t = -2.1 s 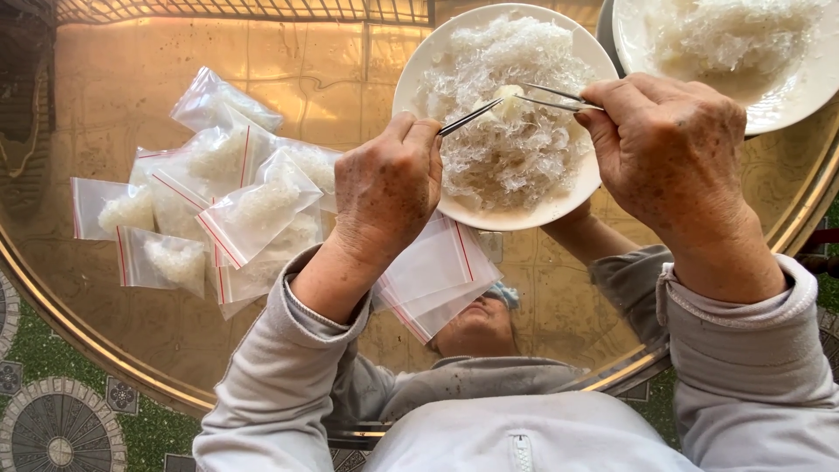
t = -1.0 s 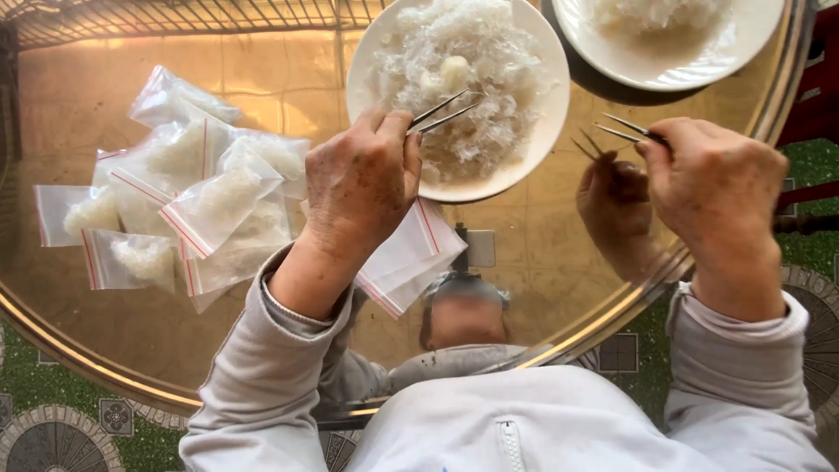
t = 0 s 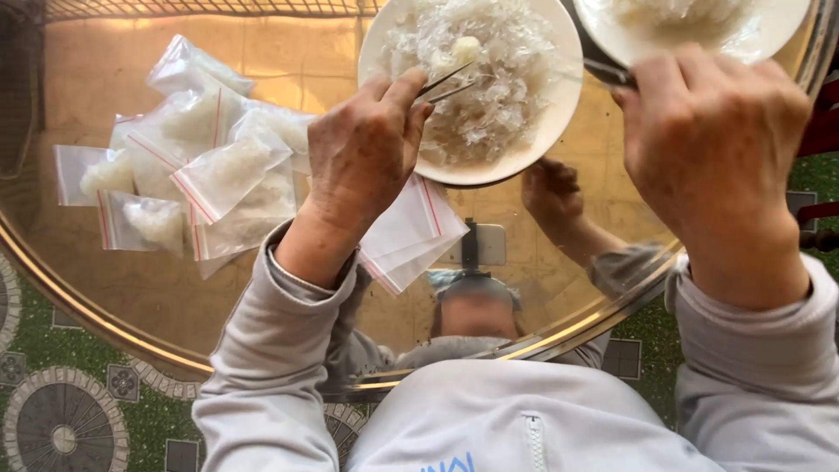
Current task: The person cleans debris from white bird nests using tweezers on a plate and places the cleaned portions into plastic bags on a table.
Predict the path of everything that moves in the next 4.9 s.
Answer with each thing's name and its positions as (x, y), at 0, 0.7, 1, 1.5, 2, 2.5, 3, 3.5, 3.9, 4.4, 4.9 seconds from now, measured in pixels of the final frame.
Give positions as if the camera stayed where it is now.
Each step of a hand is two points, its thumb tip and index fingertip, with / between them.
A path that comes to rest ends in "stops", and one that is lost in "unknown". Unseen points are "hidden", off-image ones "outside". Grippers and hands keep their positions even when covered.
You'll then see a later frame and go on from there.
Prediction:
metal tweezers: (437, 89) (409, 58) (420, 60) (425, 64) (423, 66) (423, 72) (424, 77) (421, 84) (445, 125) (456, 115) (448, 104)
metal tweezers: (603, 72) (509, 51) (506, 56) (493, 57) (511, 46) (504, 62) (497, 44) (501, 40) (492, 46) (493, 41) (486, 53)
left hand: (423, 104)/(421, 71) (364, 68)/(377, 72) (376, 68)/(387, 79) (379, 71)/(391, 84) (376, 66)/(389, 93) (372, 76)/(391, 92) (368, 88)/(391, 101) (414, 102)/(397, 94) (438, 152)/(443, 156) (455, 122)/(462, 125) (445, 116)/(450, 120)
right hand: (622, 77)/(657, 98) (519, 52)/(554, 50) (513, 57)/(548, 54) (502, 51)/(537, 69) (526, 41)/(557, 56) (509, 67)/(535, 51) (502, 38)/(535, 50) (511, 33)/(546, 51) (499, 42)/(535, 63) (505, 39)/(533, 62) (501, 50)/(524, 68)

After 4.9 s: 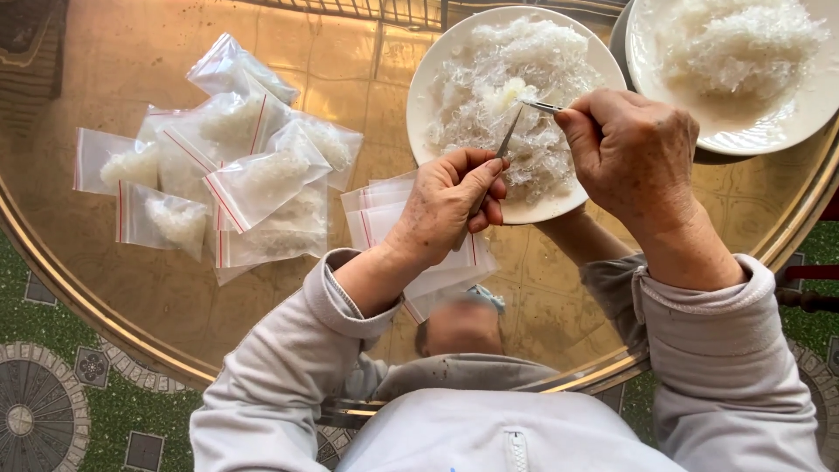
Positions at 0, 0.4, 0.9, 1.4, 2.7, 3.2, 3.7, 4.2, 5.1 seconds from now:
metal tweezers: (502, 151) (497, 154) (494, 148) (505, 161) (480, 140) (487, 144) (488, 145) (469, 137) (491, 133)
metal tweezers: (547, 108) (547, 114) (560, 101) (560, 101) (571, 119) (561, 114) (552, 113) (562, 95) (545, 111)
small white bird nest clump: (507, 97) (508, 101) (521, 103) (519, 104) (516, 110) (512, 110) (512, 110) (528, 100) (523, 104)
left hand: (498, 163)/(501, 165) (494, 165)/(496, 175) (487, 163)/(489, 175) (495, 177)/(495, 166) (446, 156)/(456, 137) (455, 157)/(464, 145) (454, 158)/(463, 145) (433, 148)/(443, 146) (476, 144)/(476, 145)
right hand: (563, 108)/(582, 127) (563, 112)/(582, 132) (576, 99)/(600, 122) (575, 102)/(597, 119) (570, 124)/(598, 125) (566, 119)/(592, 125) (556, 115)/(590, 127) (576, 93)/(604, 113) (562, 104)/(590, 134)

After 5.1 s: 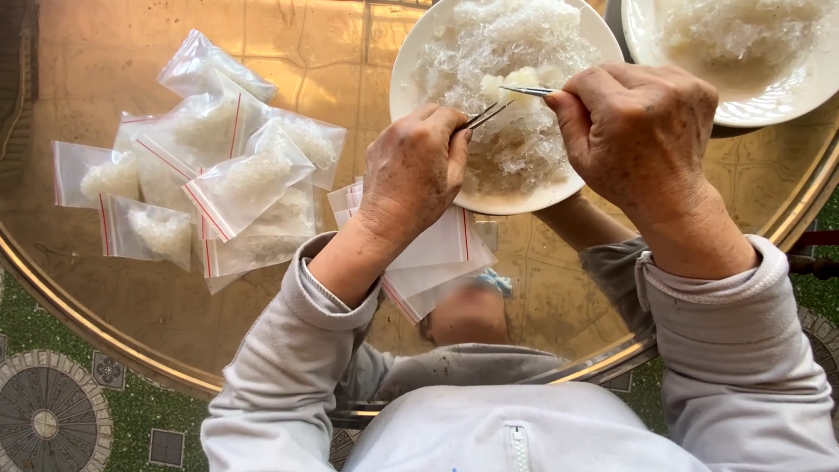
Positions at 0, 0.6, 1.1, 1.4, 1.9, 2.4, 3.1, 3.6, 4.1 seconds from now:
metal tweezers: (478, 119) (464, 116) (450, 116) (467, 118) (478, 120) (476, 127) (477, 147) (482, 123) (473, 119)
metal tweezers: (535, 92) (568, 104) (557, 92) (566, 83) (556, 85) (543, 89) (539, 93) (548, 99) (571, 88)
small white bird nest clump: (511, 85) (512, 84) (513, 81) (526, 69) (523, 74) (519, 80) (518, 82) (495, 79) (486, 83)
left hand: (463, 132)/(463, 133) (448, 129)/(446, 136) (439, 130)/(432, 128) (456, 131)/(455, 132) (466, 133)/(474, 151) (472, 133)/(483, 156) (481, 140)/(495, 161) (479, 138)/(476, 146) (453, 134)/(457, 125)
right hand: (553, 82)/(584, 114) (576, 111)/(613, 113) (570, 90)/(601, 104) (585, 84)/(615, 105) (574, 82)/(602, 102) (561, 86)/(587, 106) (557, 87)/(582, 108) (567, 95)/(591, 111) (567, 94)/(600, 79)

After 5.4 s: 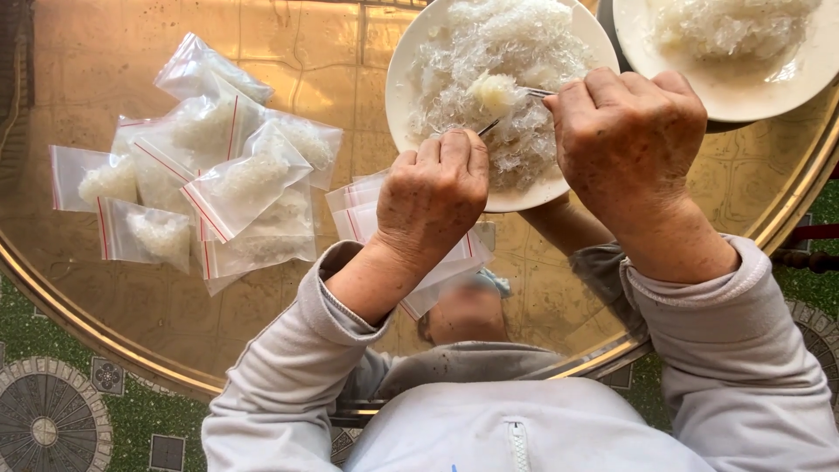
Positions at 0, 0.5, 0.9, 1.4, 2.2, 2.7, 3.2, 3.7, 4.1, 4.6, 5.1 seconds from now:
metal tweezers: (485, 130) (477, 123) (469, 126) (473, 127) (475, 123) (464, 113) (466, 119) (473, 123) stops
metal tweezers: (539, 93) (557, 82) (550, 84) (552, 85) (551, 93) (554, 99) (540, 104) (546, 85) stops
left hand: (460, 146)/(462, 135) (434, 142)/(447, 151) (456, 142)/(457, 147) (458, 145)/(465, 150) (460, 139)/(469, 149) (443, 130)/(450, 139) (448, 134)/(452, 141) (458, 141)/(461, 142) (464, 140)/(468, 134) (456, 138)/(459, 139) (460, 141)/(464, 144)
right hand: (556, 83)/(582, 115) (572, 76)/(602, 95) (564, 81)/(589, 100) (563, 82)/(595, 101) (553, 93)/(584, 109) (558, 103)/(587, 108) (548, 109)/(584, 118) (558, 79)/(588, 92) (561, 83)/(591, 101) stops

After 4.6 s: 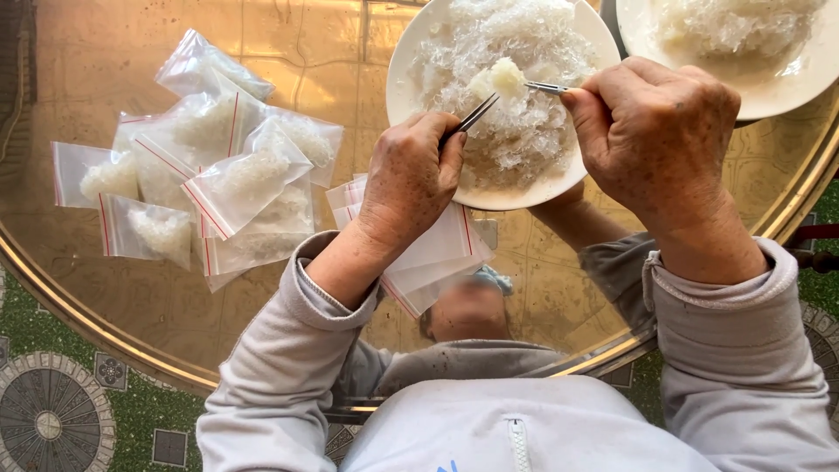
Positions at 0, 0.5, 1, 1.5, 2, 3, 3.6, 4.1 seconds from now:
metal tweezers: (551, 88) (550, 86) (540, 96) (538, 98) (543, 100) (523, 109) (557, 80) (566, 103)
small white bird nest clump: (501, 80) (502, 79) (495, 82) (493, 83) (492, 85) (494, 91) (533, 59) (526, 81)
left hand: (456, 136)/(460, 136) (460, 138)/(464, 141) (451, 132)/(453, 127) (435, 147)/(442, 134) (442, 140)/(445, 134) (433, 137)/(443, 127) (425, 137)/(438, 146) (449, 134)/(447, 127)
right hand: (569, 84)/(596, 108) (568, 84)/(594, 102) (556, 95)/(589, 117) (554, 96)/(584, 118) (541, 104)/(575, 107) (539, 103)/(575, 124) (576, 77)/(603, 99) (582, 102)/(614, 111)

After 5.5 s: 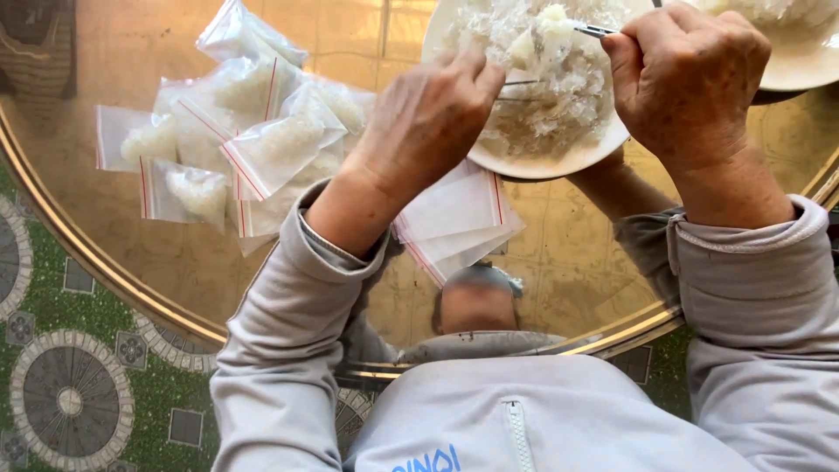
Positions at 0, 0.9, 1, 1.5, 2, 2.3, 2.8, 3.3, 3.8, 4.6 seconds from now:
metal tweezers: (511, 90) (514, 22) (514, 21) (525, 27) (534, 18) (525, 15) (542, 34) (544, 22) (534, 10) (534, 4)
metal tweezers: (596, 31) (595, 36) (598, 33) (594, 38) (587, 43) (586, 50) (593, 43) (590, 45) (597, 47) (580, 31)
small white bird nest clump: (552, 24) (552, 28) (556, 25) (552, 31) (544, 35) (540, 39) (552, 31) (553, 31) (549, 35) (546, 34)
left hand: (474, 79)/(477, 81) (451, 3)/(462, 35) (455, 3)/(461, 33) (476, 9)/(478, 30) outside/(488, 31) outside/(481, 21) (499, 15)/(494, 40) outside/(499, 33) (476, 0)/(486, 29) outside/(489, 10)
right hand: (614, 33)/(638, 50) (606, 33)/(630, 51) (613, 30)/(635, 50) (607, 36)/(627, 52) (605, 40)/(624, 56) (602, 44)/(617, 61) (609, 39)/(626, 61) (611, 39)/(626, 62) (619, 48)/(634, 63) (592, 23)/(613, 37)

